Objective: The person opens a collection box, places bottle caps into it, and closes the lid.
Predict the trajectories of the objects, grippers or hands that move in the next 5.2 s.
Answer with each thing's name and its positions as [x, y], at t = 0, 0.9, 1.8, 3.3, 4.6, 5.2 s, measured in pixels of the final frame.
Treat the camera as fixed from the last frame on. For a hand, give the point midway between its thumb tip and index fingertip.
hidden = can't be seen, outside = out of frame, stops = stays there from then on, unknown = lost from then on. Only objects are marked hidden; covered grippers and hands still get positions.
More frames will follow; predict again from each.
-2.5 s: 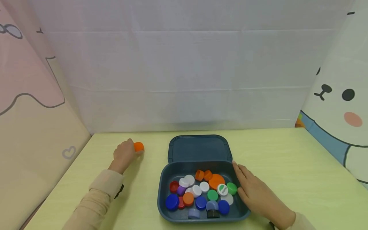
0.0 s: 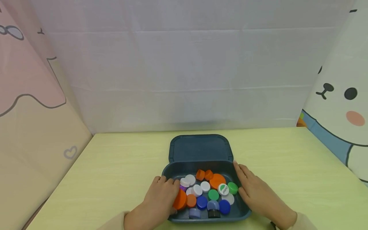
large orange bottle cap: [179, 199] [177, 209] stops
left hand: [176, 201] [178, 198] [173, 156] [168, 155] [167, 154] [165, 154]

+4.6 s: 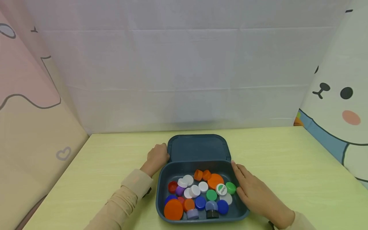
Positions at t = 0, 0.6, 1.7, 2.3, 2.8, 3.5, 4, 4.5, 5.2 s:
dark blue box lid: [199, 149] [198, 149] [198, 148] [196, 146] [198, 144] [200, 139] stops
left hand: [165, 154] [163, 154] [164, 151] [163, 149] [165, 147] [165, 140] [164, 137] [161, 137] [161, 141]

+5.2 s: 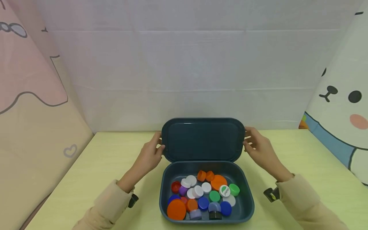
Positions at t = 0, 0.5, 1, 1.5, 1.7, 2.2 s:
dark blue box lid: [203, 140] [204, 147] [206, 165] [206, 182] [206, 184] [206, 186]
left hand: [165, 141] [163, 151] [163, 167] [162, 183] [163, 185] [164, 186]
right hand: [242, 136] [243, 145] [246, 165] [246, 183] [246, 186] [245, 187]

